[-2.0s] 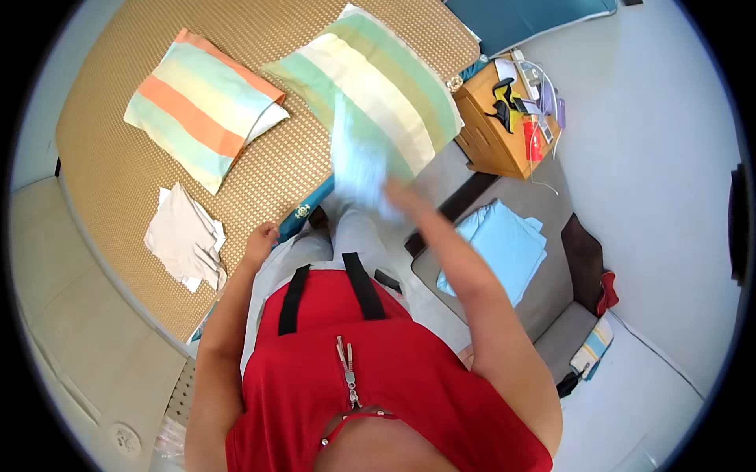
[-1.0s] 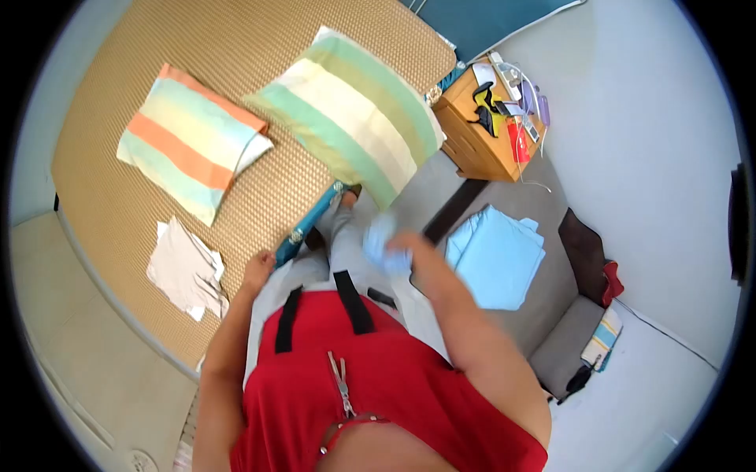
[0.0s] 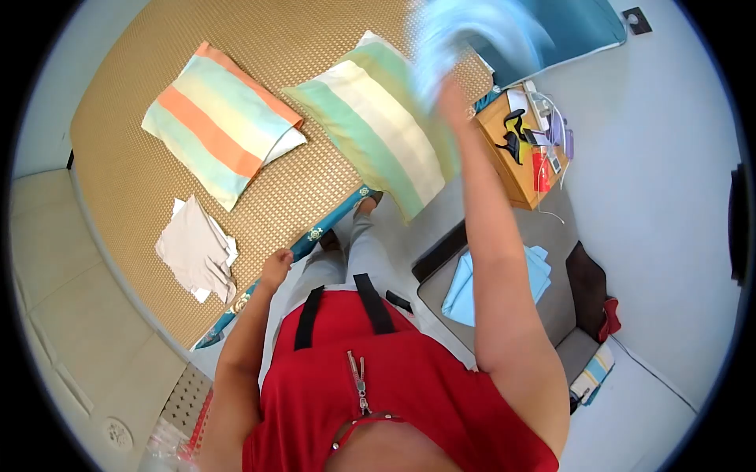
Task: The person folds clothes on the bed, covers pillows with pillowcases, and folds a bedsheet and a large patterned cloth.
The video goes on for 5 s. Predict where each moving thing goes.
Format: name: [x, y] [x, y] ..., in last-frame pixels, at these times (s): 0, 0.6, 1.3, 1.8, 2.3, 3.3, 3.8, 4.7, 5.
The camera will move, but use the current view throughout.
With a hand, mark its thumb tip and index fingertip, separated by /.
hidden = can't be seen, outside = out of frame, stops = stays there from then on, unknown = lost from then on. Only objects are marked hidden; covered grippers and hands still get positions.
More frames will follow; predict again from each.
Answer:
light blue bunny-print pillow cover: [467, 29] [357, 223] [368, 177] [383, 191] [364, 205] [472, 267] [471, 185] [372, 128] [371, 130]
left hand: [292, 257]/[292, 257] [325, 242]/[315, 209] [267, 186]/[274, 185] [341, 279]/[339, 270] [321, 309]/[325, 289] [416, 384]/[426, 371] [416, 173]/[420, 168] [292, 65]/[291, 69] [294, 76]/[284, 79]
right hand: [466, 100]/[474, 97] [368, 248]/[362, 231] [410, 214]/[405, 210] [335, 249]/[323, 232] [367, 276]/[356, 268] [587, 309]/[592, 292] [577, 147]/[574, 131] [393, 34]/[388, 31] [374, 41]/[376, 30]

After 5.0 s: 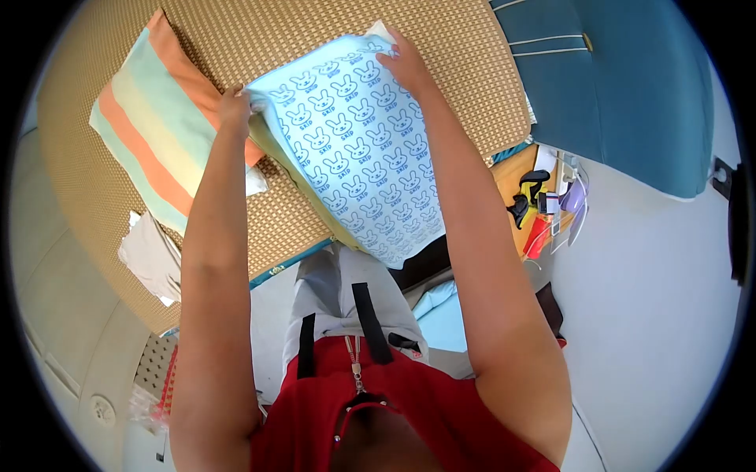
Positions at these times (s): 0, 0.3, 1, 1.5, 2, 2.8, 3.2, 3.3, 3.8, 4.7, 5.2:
light blue bunny-print pillow cover: [358, 142] [371, 141] [379, 136] [350, 65] [354, 77] [371, 141] outside outside outside outside outside
green striped pillow: [295, 179] [312, 199] [275, 143] [276, 95] [268, 92] [259, 321] [211, 131] [252, 58] outside stops
left hand: [253, 89]/[242, 87] [303, 152]/[268, 137] [337, 178]/[337, 165] [307, 131]/[276, 124] [311, 166]/[307, 154] [171, 283]/[212, 250] unknown
right hand: [383, 52]/[391, 32] [453, 127]/[467, 117] [488, 134]/[480, 138] [431, 88]/[450, 79] [411, 149]/[420, 137] [548, 348]/[548, 250] unknown

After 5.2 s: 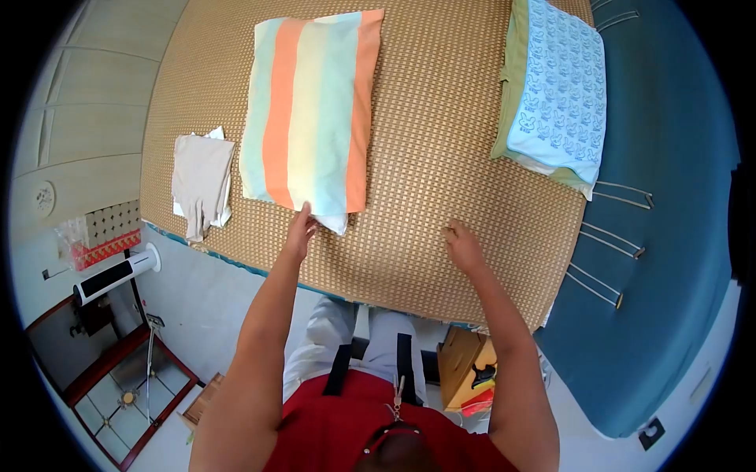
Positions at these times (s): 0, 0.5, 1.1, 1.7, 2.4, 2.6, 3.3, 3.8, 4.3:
orange striped pillow: [310, 116] [300, 119] [265, 169] [243, 192] [241, 224] [250, 222] [249, 222] [235, 224] [236, 222]
left hand: [306, 206]/[312, 209] [288, 197]/[294, 200] [217, 265]/[228, 252] [237, 260]/[200, 235] [244, 314]/[257, 301] [262, 309]/[281, 286] [268, 298]/[281, 255] [168, 235]/[177, 236] [233, 267]/[245, 277]
right hand: [451, 241]/[445, 230] [357, 238]/[373, 220] [301, 235]/[298, 228] [201, 301]/[218, 294] [214, 315]/[214, 310] [223, 323]/[219, 318] [227, 322]/[225, 316] [197, 313]/[212, 311] [220, 320]/[239, 319]

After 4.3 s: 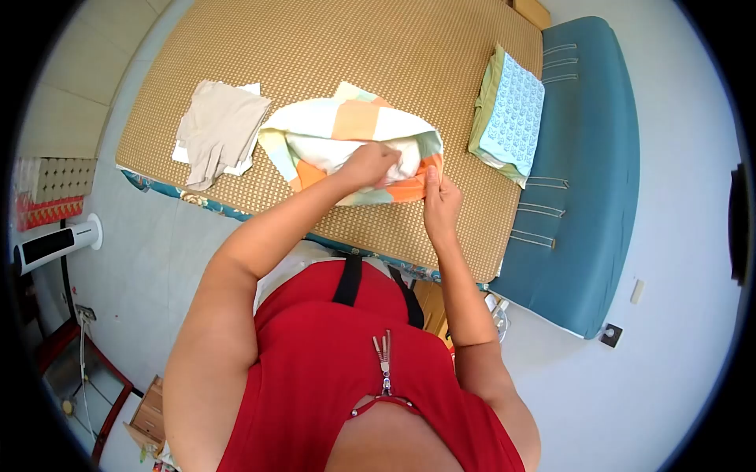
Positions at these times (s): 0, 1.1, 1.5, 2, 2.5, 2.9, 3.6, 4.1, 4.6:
orange striped pillow: [352, 142] [348, 160] [335, 166] [371, 183] [383, 171] [389, 177] [407, 201] [414, 187] [407, 183]
left hand: [398, 155]/[391, 168] [365, 136]/[384, 129] [388, 162]/[393, 144] [334, 229]/[326, 185] [328, 176]/[321, 137] [334, 187]/[344, 167] [349, 222]/[372, 197] [359, 211]/[372, 209] [382, 229]/[392, 225]
right hand: [424, 172]/[418, 180] [411, 185]/[421, 172] [415, 170]/[427, 149] [492, 179]/[505, 158] [476, 181]/[483, 162] [444, 199]/[441, 185] [377, 233]/[374, 232] [373, 233]/[374, 227] [418, 223]/[420, 209]

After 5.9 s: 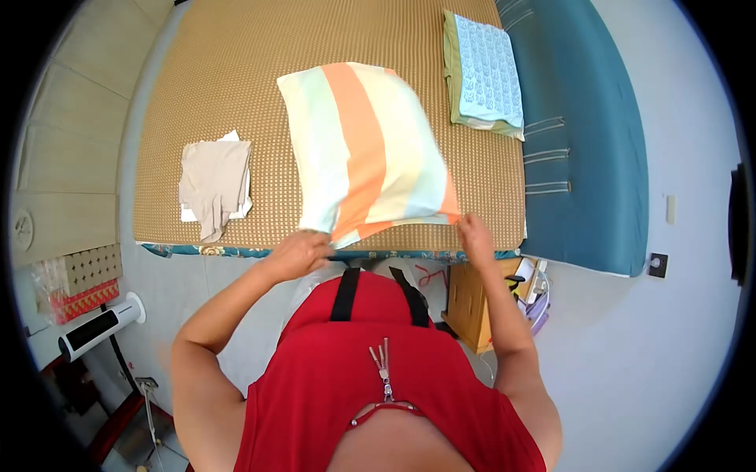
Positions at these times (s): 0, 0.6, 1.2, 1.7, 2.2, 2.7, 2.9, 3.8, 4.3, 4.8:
orange striped pillow: [369, 153] [354, 166] [341, 166] [341, 172] [352, 206] [434, 82] [490, 50] [495, 84] stops
left hand: [324, 260]/[327, 249] [324, 223]/[321, 220] [319, 224]/[317, 226] [310, 217]/[314, 221] [320, 198]/[338, 199] [464, 42]/[467, 41] [517, 32]/[508, 26] [314, 247]/[306, 248] [250, 211]/[244, 194] [235, 201]/[234, 179]
right hand: [466, 236]/[465, 230] [420, 208]/[429, 199] [367, 200]/[372, 200] [381, 186]/[375, 191] [413, 215]/[411, 212] [577, 98]/[565, 91] [604, 94]/[596, 89] [436, 233]/[434, 230] [383, 228]/[384, 225] [290, 236]/[291, 233]

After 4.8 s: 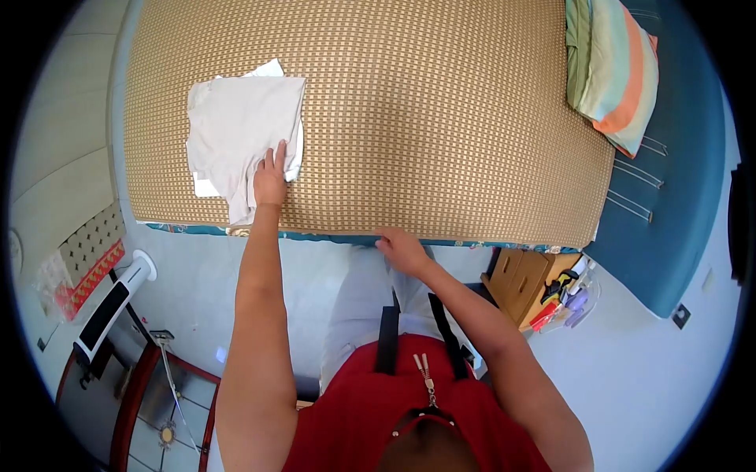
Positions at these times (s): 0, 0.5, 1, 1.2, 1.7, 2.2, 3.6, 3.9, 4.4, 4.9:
stack of folded beige and white clothes: [244, 136] [351, 186] [455, 312] [466, 338] [511, 324] [586, 254] [534, 236] stops
left hand: [281, 172]/[280, 141] [369, 221]/[374, 195] [450, 357]/[465, 352] [461, 383]/[471, 382] [524, 373]/[529, 369] [555, 298]/[566, 300] [432, 354]/[430, 348] [441, 350]/[439, 345] [456, 347]/[453, 338] [455, 343]/[455, 336]
right hand: [380, 243]/[379, 234] [417, 216]/[409, 210] [459, 295]/[453, 283] [462, 326]/[461, 314] [524, 339]/[524, 330] [559, 315]/[559, 306] [447, 355]/[441, 354] [443, 364]/[440, 363] [376, 371]/[379, 375] [398, 372]/[393, 372]

